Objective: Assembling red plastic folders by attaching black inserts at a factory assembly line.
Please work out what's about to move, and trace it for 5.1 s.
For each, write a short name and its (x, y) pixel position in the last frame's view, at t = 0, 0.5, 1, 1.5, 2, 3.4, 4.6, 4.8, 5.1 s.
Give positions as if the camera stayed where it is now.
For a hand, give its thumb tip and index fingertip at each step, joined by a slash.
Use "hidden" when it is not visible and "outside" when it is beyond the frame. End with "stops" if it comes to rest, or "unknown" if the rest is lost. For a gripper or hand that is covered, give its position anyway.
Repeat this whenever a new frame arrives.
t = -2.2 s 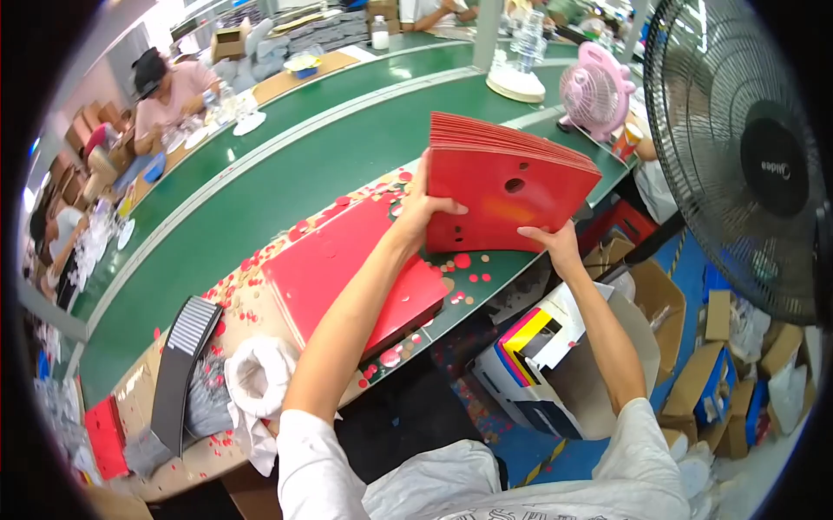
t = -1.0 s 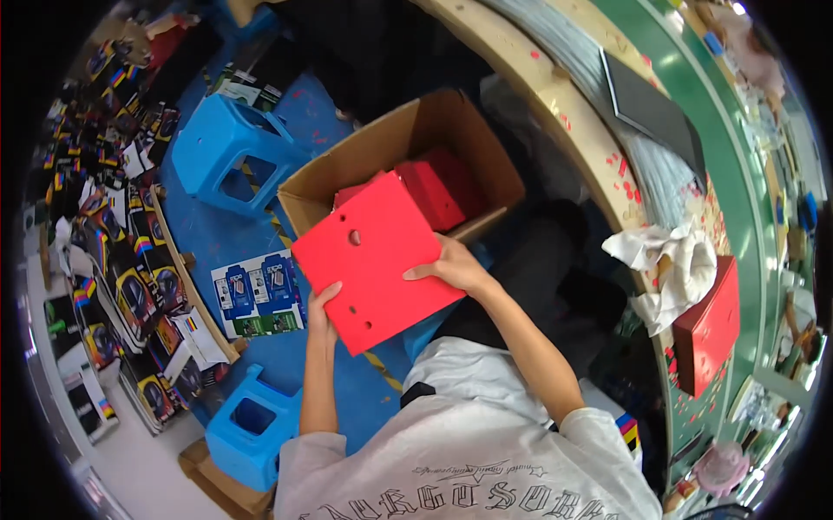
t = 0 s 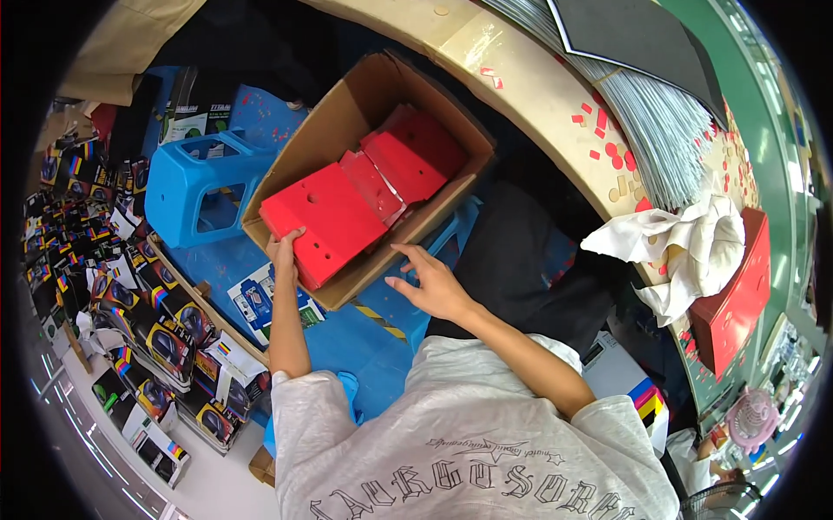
stack of red punched sheets: (324, 224) (356, 193) (354, 186) (368, 183) (375, 201) (578, 285) stops
black foam adhesive sheet: (640, 42) (640, 42) (640, 42) (640, 42) (640, 42) (640, 42) (742, 128) (784, 254) (748, 332)
left hand: (300, 228)/(288, 221) (339, 218)/(300, 220) (354, 223)/(319, 218) (372, 237)/(370, 208) (386, 219)/(379, 212) (397, 226)/(377, 199) unknown
right hand: (390, 282)/(397, 244) (400, 288)/(399, 259) (414, 313)/(411, 288) (421, 319)/(415, 299) (424, 307)/(414, 292) (571, 316)/(564, 318) (757, 334)/(786, 335) (782, 320)/(812, 330) (745, 390)/(759, 403)

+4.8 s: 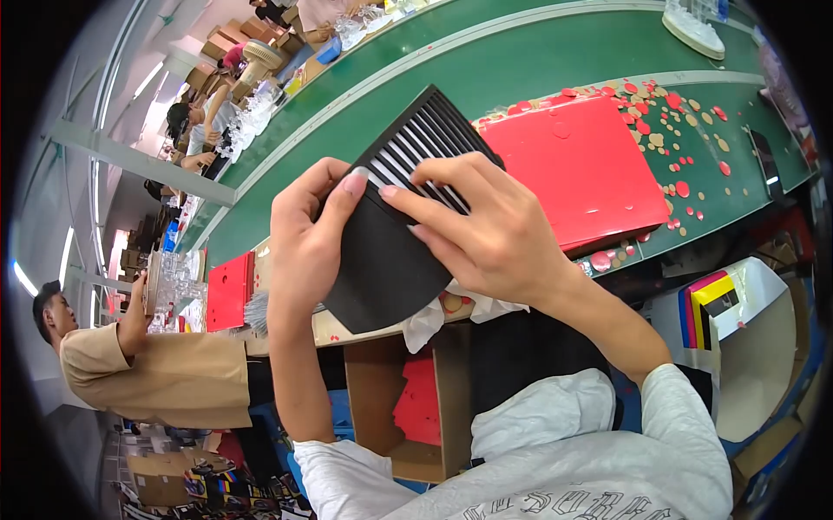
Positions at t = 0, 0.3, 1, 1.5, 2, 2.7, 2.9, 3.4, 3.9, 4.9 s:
black foam adhesive sheet: (397, 214) (469, 255) (529, 344) (530, 325) (537, 315) (537, 313) (536, 311) (537, 307) (540, 311) (545, 335)
red punched sheet: (577, 169) (577, 169) (577, 169) (577, 169) (577, 169) (577, 169) (561, 170) (571, 174) (579, 170) (690, 116)
small black foam pad: hidden hidden hidden (543, 192) (544, 201) (543, 200) (544, 202) (547, 200) (547, 199) (689, 126)
left hand: (359, 172)/(361, 194) (405, 241)/(414, 247) (528, 309)/(526, 314) (560, 274)/(551, 268) (563, 268)/(552, 259) (563, 268)/(553, 258) (563, 268)/(553, 256) (565, 268)/(556, 254) (566, 268)/(556, 256) (544, 312)/(534, 312)
right hand: (424, 231)/(396, 194) (473, 294)/(475, 279) (546, 356)/(554, 342) (546, 193)/(551, 189) (545, 185)/(546, 170) (574, 148)/(567, 129) (564, 141)/(561, 123) (569, 121)/(562, 96) (575, 120)/(558, 92) (684, 66)/(667, 45)

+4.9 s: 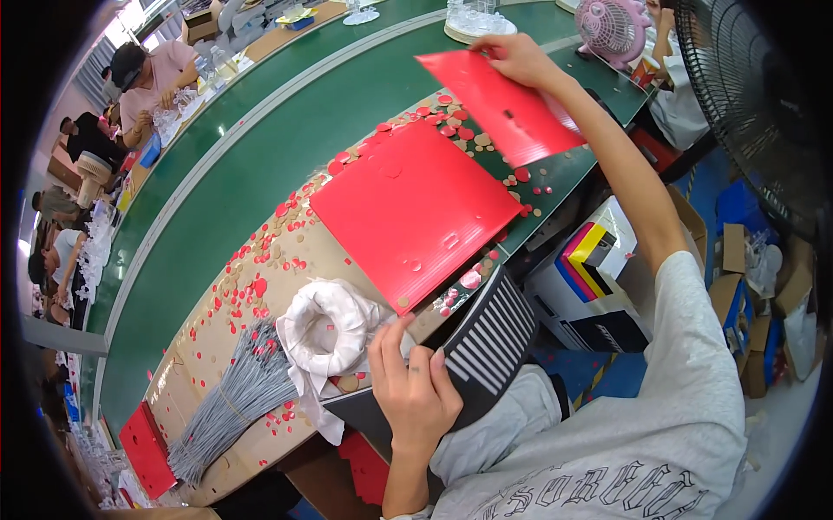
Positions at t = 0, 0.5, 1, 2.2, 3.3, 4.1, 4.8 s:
black foam adhesive sheet: (449, 370) (425, 345) (400, 331) (426, 364) (426, 354) stops
red punched sheet: (505, 104) (502, 160) stops
red punched sheet: (414, 211) (414, 211) (414, 211) (414, 211) (414, 211) (399, 223) (395, 221)
small black foam pad: (508, 114) (504, 140) (496, 186) hidden hidden hidden hidden
left hand: (436, 354)/(427, 359) (384, 308)/(388, 325) (354, 305)/(370, 324) (422, 320)/(415, 320) (434, 306)/(421, 304) stops
right hand: (491, 60)/(471, 46) (445, 250)/(418, 233) (442, 339)/(422, 330) (409, 247)/(406, 239) (395, 241)/(393, 234) (395, 179)/(380, 165) (392, 159)/(369, 142)

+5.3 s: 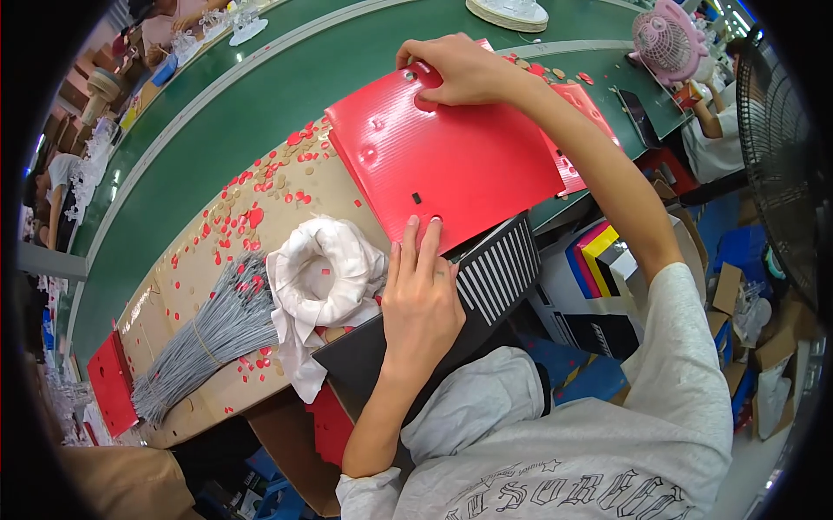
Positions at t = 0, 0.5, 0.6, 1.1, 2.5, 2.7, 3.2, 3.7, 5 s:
black foam adhesive sheet: (436, 312) (439, 334) (434, 330) (412, 303) (434, 339) (428, 329) (429, 313) (427, 312) (431, 318)
red punched sheet: (445, 153) (574, 116) (567, 129) (558, 130) stops
red punched sheet: hidden (420, 163) (420, 163) (420, 163) (420, 163) (420, 163) (420, 163) (423, 164) (455, 148)
small black foam pad: (416, 199) (557, 129) (558, 146) (547, 152) (547, 152) (547, 152) (547, 152) (547, 152) hidden
small black foam pad: hidden hidden hidden hidden (468, 237) (418, 186) (412, 197) (412, 197) (418, 193)
left hand: (446, 268)/(436, 266) (423, 295)/(417, 298) (415, 287)/(411, 295) (366, 247)/(369, 270) (419, 282)/(412, 287) (444, 273)/(432, 275) (442, 264)/(429, 266) (445, 267)/(433, 263) (440, 266)/(433, 272)
right hand: (417, 97)/(403, 63) (562, 74)/(550, 53) (559, 94)/(546, 73) (462, 227)/(436, 208) (470, 236)/(472, 225) (429, 181)/(431, 175) (414, 193)/(415, 186) (432, 135)/(421, 116) (425, 75)/(420, 56)

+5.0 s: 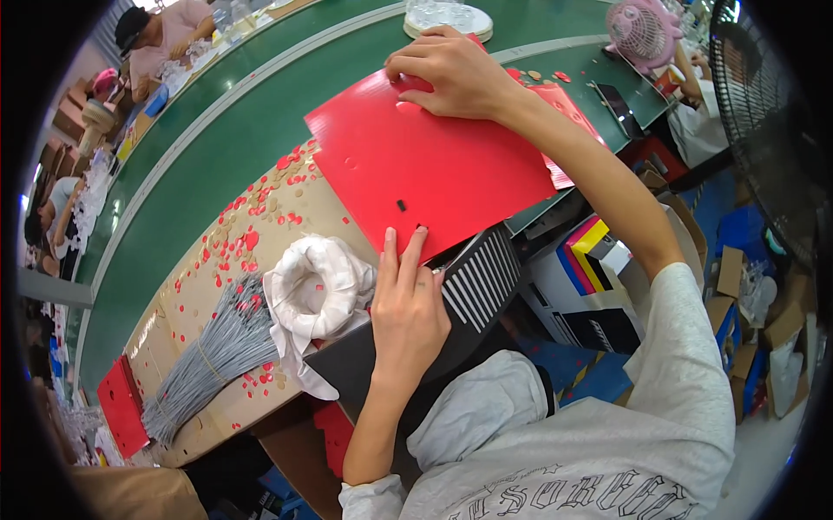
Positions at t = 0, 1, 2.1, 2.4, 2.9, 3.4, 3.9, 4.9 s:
black foam adhesive sheet: (423, 325) (381, 293) (345, 293) (346, 292) (346, 290) (353, 337) (367, 349) (365, 342)
red punched sheet: (432, 159) (547, 128) stops
small black foam pad: (401, 205) hidden (532, 146) stops
left hand: (429, 274)/(422, 280) (311, 250)/(310, 273) (333, 270)/(329, 230) unknown
right hand: (400, 91)/(393, 74) (405, 147)/(382, 118) (384, 297)/(383, 289) (385, 297)/(380, 284) (386, 296)/(388, 286) (392, 202)/(396, 197) (401, 214)/(403, 209) (398, 164)/(396, 138)

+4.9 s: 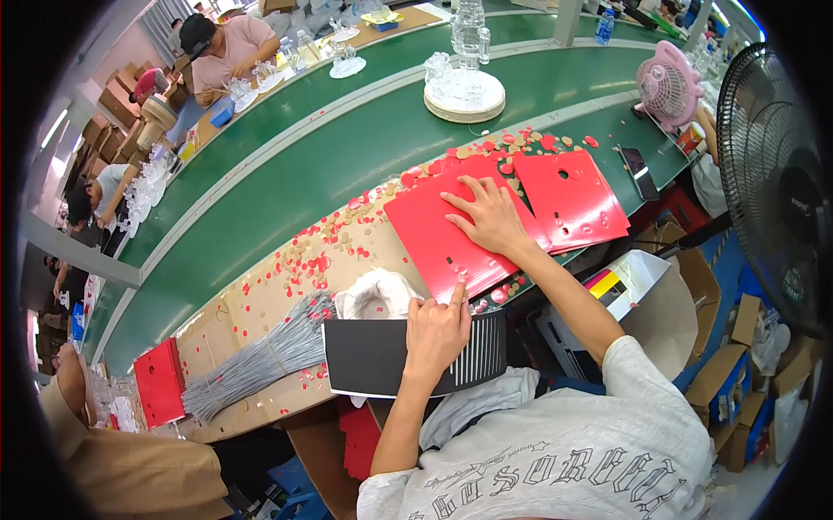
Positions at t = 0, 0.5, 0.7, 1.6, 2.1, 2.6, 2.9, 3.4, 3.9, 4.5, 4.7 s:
black foam adhesive sheet: (411, 355) (414, 354) (414, 351) (418, 364) (423, 353) (421, 331) (425, 328) (387, 305) (368, 321) (334, 334) (341, 336)
red punched sheet: (462, 227) (460, 233) (463, 232) (491, 179) (561, 199) (570, 196) stops
small black foam pad: (449, 260) (450, 259) (450, 258) (469, 206) (555, 214) stops
left hand: (464, 305)/(461, 276) (464, 302)/(461, 275) (464, 302)/(463, 276) (460, 324)/(462, 296) (422, 304)/(411, 324) (421, 293)/(409, 296) (409, 312)/(395, 304) (435, 357)/(416, 338) (420, 354)/(407, 344) (423, 358)/(401, 352) (420, 358)/(396, 351)
right hand: (450, 218)/(450, 195) (453, 190)/(442, 166) (451, 191)/(440, 169) (490, 131)/(488, 105) (566, 163)/(557, 146) (469, 270)/(452, 221) (484, 257)/(476, 219) (477, 293)/(486, 273) (421, 356)/(406, 338) (423, 368)/(420, 358) (417, 366)/(410, 349)

